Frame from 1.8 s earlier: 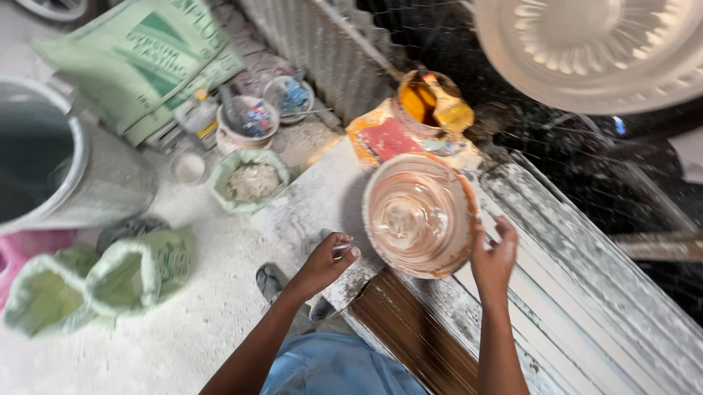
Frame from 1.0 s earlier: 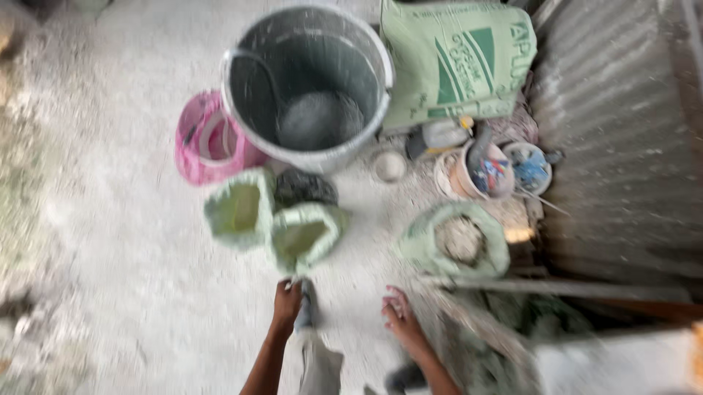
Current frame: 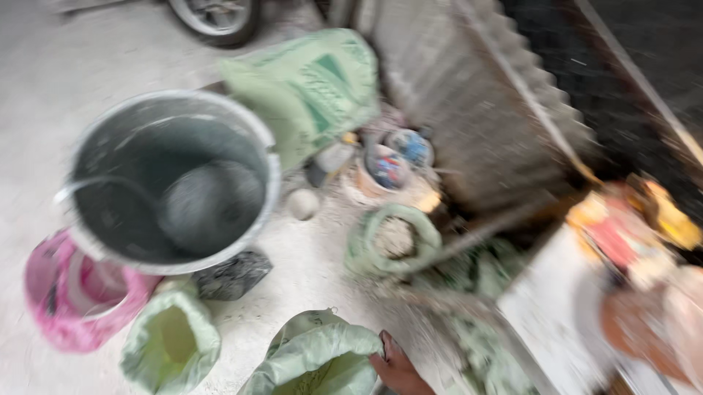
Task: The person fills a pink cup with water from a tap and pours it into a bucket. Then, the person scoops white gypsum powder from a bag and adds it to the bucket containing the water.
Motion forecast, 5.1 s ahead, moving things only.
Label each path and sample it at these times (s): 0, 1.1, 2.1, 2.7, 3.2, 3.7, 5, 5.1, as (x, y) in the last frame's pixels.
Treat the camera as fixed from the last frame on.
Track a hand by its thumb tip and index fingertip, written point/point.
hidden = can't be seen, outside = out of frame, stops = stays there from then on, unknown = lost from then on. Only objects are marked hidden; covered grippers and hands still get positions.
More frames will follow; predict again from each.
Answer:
open green bag of white gypsum powder: (316, 365) (700, 321) (628, 313) (603, 304) (631, 320) (604, 313) (666, 328) (679, 330)
left hand: (278, 366)/(281, 370) (627, 342)/(617, 363) (588, 367)/(541, 361) (577, 376)/(571, 349) (606, 335)/(562, 318) (547, 279)/(528, 283) (633, 281)/(610, 264) (645, 278)/(624, 263)
right hand: (367, 345)/(378, 324) outside (672, 251)/(650, 220) (629, 268)/(604, 253) (637, 251)/(624, 219) (654, 219)/(659, 207) (525, 342)/(508, 319) (535, 349)/(515, 327)

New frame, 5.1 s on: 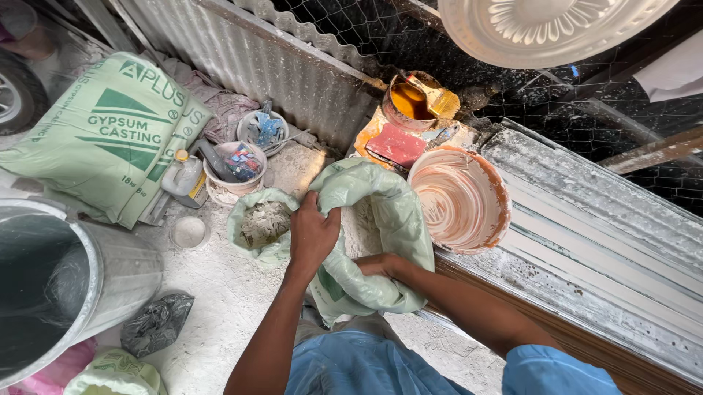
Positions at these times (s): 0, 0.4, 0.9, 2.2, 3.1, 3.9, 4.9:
left hand: (336, 205)/(327, 197) (337, 234)/(305, 204) (349, 277)/(309, 269) (341, 260)/(302, 252) (341, 266)/(312, 246) (340, 249)/(312, 229) (336, 217)/(302, 198)
right hand: (349, 282)/(337, 270) (351, 261)/(343, 247) (335, 253)/(326, 243) (453, 174)/(445, 180) (348, 258)/(353, 251) (337, 269)/(324, 259) (411, 216)/(397, 203)

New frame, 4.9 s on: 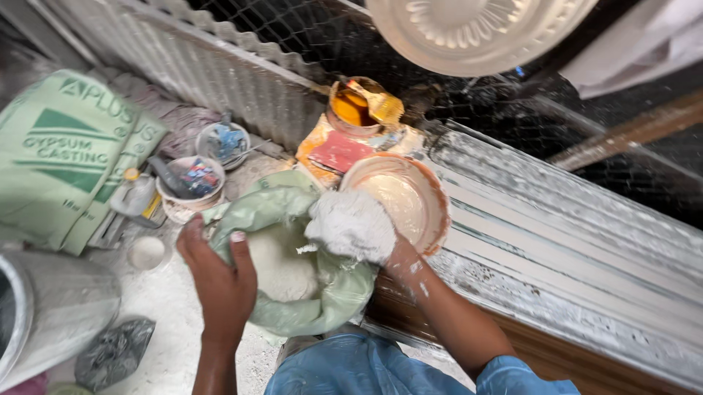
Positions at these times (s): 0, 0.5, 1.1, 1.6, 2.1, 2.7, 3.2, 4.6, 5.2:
left hand: (238, 237)/(198, 217) (254, 227)/(219, 203) (241, 254)/(235, 241) (235, 254)/(224, 243) (243, 247)/(235, 235) (243, 246)/(232, 236) (237, 245)/(231, 234) (253, 267)/(236, 251) (244, 262)/(220, 232)
right hand: (337, 228)/(325, 214) (392, 192)/(386, 191) (275, 261)/(274, 235) (281, 295)/(278, 291) (279, 285)/(278, 281) (283, 275)/(275, 272) (353, 214)/(341, 213) (306, 292)/(305, 279) (270, 263)/(267, 252)

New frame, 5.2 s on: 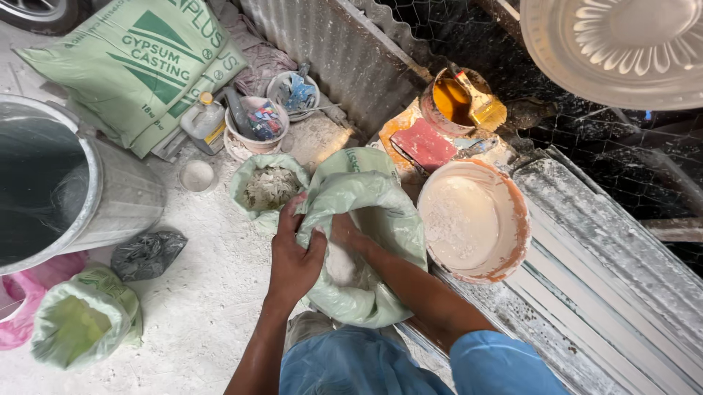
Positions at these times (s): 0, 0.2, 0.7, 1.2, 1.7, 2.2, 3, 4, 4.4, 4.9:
open green bag of white gypsum powder: (362, 241) (365, 238) (363, 242) (378, 247) (391, 246) (365, 245) (364, 242) (370, 245) (382, 243) (382, 244)
left hand: (319, 229)/(306, 193) (320, 223)/(302, 184) (318, 224)/(293, 184) (347, 208)/(320, 171) (358, 207)/(342, 175) (327, 241)/(305, 239) (320, 253)/(312, 239) (325, 233)/(299, 215) (328, 211)/(310, 188) (329, 210)/(307, 187)
right hand: (316, 228)/(316, 217) (322, 270)/(316, 261) (345, 263)/(333, 250) (407, 226)/(401, 208) (465, 205)/(456, 198) (362, 252)/(349, 231) (318, 202)/(327, 190) (354, 280)/(352, 257) (431, 231)/(439, 208) (472, 207)/(475, 197)

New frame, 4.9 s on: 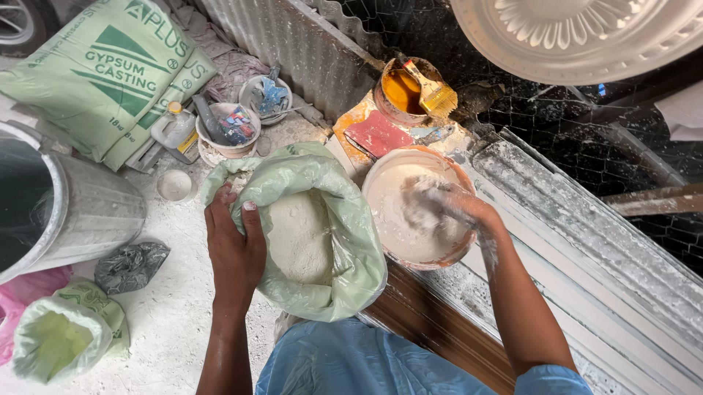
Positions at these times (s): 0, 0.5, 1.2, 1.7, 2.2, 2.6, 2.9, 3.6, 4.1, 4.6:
left hand: (249, 203)/(229, 183) (253, 229)/(246, 224) (248, 236)/(253, 220) (264, 222)/(267, 212) (257, 219)/(260, 211) (258, 214)/(260, 209) (257, 208)/(258, 203) (275, 220)/(271, 210) (261, 224)/(261, 210) (266, 219)/(269, 208)
right hand: (429, 195)/(434, 185) (286, 245)/(276, 224) (305, 187)/(310, 170) (301, 257)/(300, 240) (299, 265)/(293, 248) (357, 219)/(361, 195) (430, 183)/(424, 180) (295, 244)/(297, 213) (293, 270)/(292, 265) (289, 250)/(290, 238)

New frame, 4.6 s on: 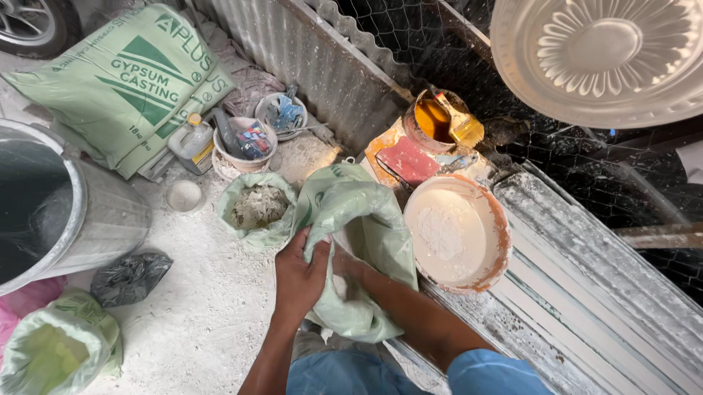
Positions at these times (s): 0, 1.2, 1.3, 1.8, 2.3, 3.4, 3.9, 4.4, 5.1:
left hand: (324, 239)/(325, 228) (320, 222)/(318, 215) (321, 221)/(318, 216) (323, 223)/(318, 216) (320, 229)/(316, 217) (327, 237)/(320, 222) stops
right hand: (311, 268)/(311, 256) (466, 212)/(455, 207) (467, 212)/(459, 207) (449, 224)/(448, 212) (376, 254)/(361, 232) (314, 265)/(318, 258) (335, 275)/(327, 278) (454, 210)/(434, 206) (456, 223)/(455, 213)

